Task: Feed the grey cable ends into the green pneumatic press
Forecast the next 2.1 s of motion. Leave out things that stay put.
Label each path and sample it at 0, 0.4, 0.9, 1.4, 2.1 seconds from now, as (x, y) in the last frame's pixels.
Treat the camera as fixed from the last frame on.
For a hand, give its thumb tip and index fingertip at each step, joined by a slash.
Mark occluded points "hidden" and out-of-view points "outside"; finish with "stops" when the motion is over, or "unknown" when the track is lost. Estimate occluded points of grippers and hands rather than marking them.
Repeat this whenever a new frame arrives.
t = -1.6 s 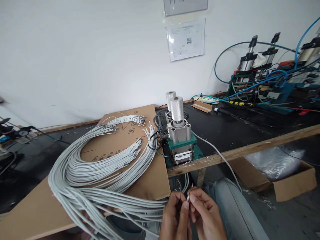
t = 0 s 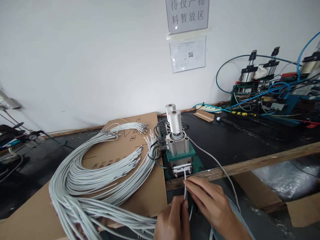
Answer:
right hand: (195, 189)/(184, 183) (195, 185)/(184, 181) (195, 183)/(184, 179) stops

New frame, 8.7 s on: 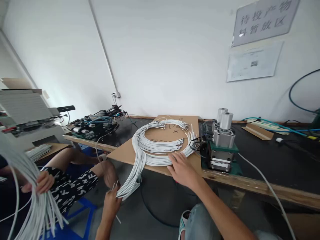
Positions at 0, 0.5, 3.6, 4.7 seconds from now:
bundle of grey cables: (137, 170) (130, 167) (161, 171) (172, 167)
left hand: (124, 189)/(123, 187) (120, 194)/(121, 192) (212, 201)/(209, 200) (204, 200)/(203, 201)
right hand: (169, 166)/(168, 156) (165, 169)/(163, 158) (223, 189)/(213, 185) unknown

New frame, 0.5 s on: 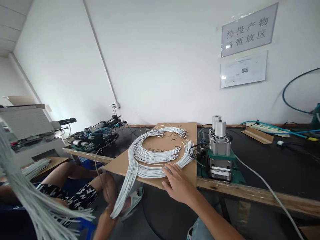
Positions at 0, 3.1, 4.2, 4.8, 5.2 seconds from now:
bundle of grey cables: (129, 179) (159, 183) (170, 178) (162, 180) (156, 181)
left hand: (118, 210)/(119, 208) (213, 216)/(211, 214) (205, 214)/(204, 216) unknown
right hand: (164, 181)/(162, 168) (223, 201)/(214, 197) unknown

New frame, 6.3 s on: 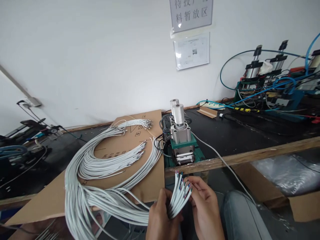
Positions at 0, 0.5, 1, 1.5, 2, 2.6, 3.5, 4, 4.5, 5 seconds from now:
bundle of grey cables: (115, 203) (112, 206) (114, 206) (117, 202) (117, 200) (107, 201) (104, 199) (104, 196) (104, 201) (104, 197)
left hand: (176, 207)/(175, 205) (178, 197)/(175, 196) (178, 198)/(178, 196) (182, 193)/(182, 204) (180, 195)/(181, 203) (172, 187)/(172, 197) (171, 186)/(170, 195) (173, 186)/(171, 194) (171, 198)/(169, 197) (173, 191)/(172, 195)
right hand: (187, 181)/(185, 184) (186, 179)/(186, 183) (184, 187)/(186, 193) (185, 195)/(184, 201) (181, 198)/(180, 208) (174, 195)/(170, 201) (173, 193)/(172, 199) (172, 191)/(172, 199) (172, 192)/(173, 202) (172, 191)/(172, 202)

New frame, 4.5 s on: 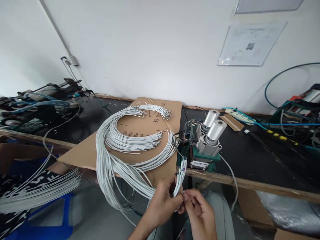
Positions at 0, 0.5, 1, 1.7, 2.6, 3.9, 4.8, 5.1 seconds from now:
bundle of grey cables: (129, 175) (130, 173) (132, 173) (131, 171) (135, 170) (133, 179) (136, 173) (138, 173)
left hand: (182, 196)/(180, 194) (184, 191)/(183, 194) (185, 190)/(183, 193) (183, 196)/(183, 198) (188, 189)/(185, 196) (187, 191)/(184, 199) (179, 193)/(191, 185) (180, 192)/(193, 185)
right hand: (185, 193)/(182, 199) (186, 194)/(184, 201) (187, 193)/(185, 201) (187, 197)/(185, 204) (192, 194)/(189, 203) (190, 199)/(185, 202) (200, 174)/(202, 179) (205, 185)/(198, 178)

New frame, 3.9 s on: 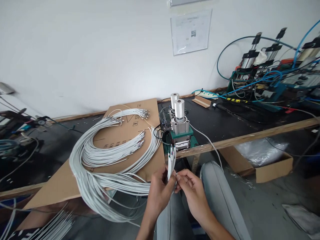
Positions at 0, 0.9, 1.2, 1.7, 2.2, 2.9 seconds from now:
bundle of grey cables: (120, 184) (123, 178) (126, 177) (132, 174) stops
left hand: (175, 170)/(175, 178) (172, 176)/(179, 165) (172, 175)/(181, 164) (183, 172)/(191, 163) (181, 175)/(188, 159) (182, 176)/(187, 158)
right hand: (178, 175)/(176, 180) (183, 152)/(186, 156) (190, 160)/(183, 157) (197, 162)/(188, 153) unknown

